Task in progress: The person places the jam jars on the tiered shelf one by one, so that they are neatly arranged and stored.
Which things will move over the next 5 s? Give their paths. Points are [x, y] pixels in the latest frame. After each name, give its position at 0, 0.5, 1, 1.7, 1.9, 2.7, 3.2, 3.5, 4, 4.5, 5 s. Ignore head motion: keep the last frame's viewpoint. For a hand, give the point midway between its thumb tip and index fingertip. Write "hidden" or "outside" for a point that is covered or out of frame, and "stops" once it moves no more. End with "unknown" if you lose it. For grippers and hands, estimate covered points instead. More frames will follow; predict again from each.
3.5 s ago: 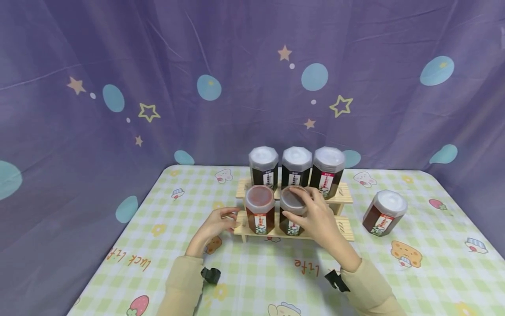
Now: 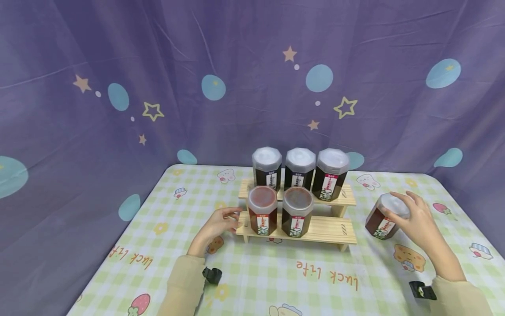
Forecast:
reddish-brown jam jar with white lid: [387, 216] [386, 216] [386, 216] [385, 216] [385, 216] [387, 216] [386, 212] [386, 212] [381, 213] [369, 214] [355, 214]
right hand: [383, 201] [382, 202] [381, 203] [381, 203] [381, 203] [380, 202] [381, 198] [380, 197] [374, 199] [361, 201] [348, 201]

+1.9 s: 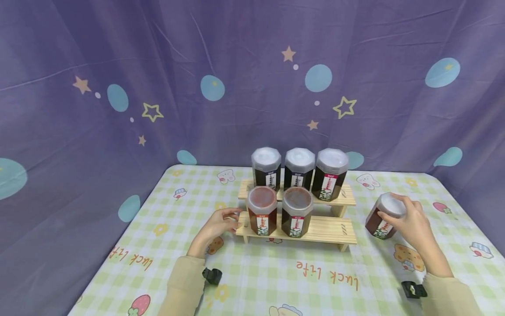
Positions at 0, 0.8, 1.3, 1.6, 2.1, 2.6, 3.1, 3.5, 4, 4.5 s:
reddish-brown jam jar with white lid: [385, 216] [386, 216] [386, 212] [385, 212] [380, 213] [369, 214] [355, 214] [345, 215] [337, 214] [332, 214]
right hand: [381, 203] [380, 202] [380, 198] [379, 197] [374, 199] [361, 200] [347, 201] [337, 202] [328, 202] [322, 203]

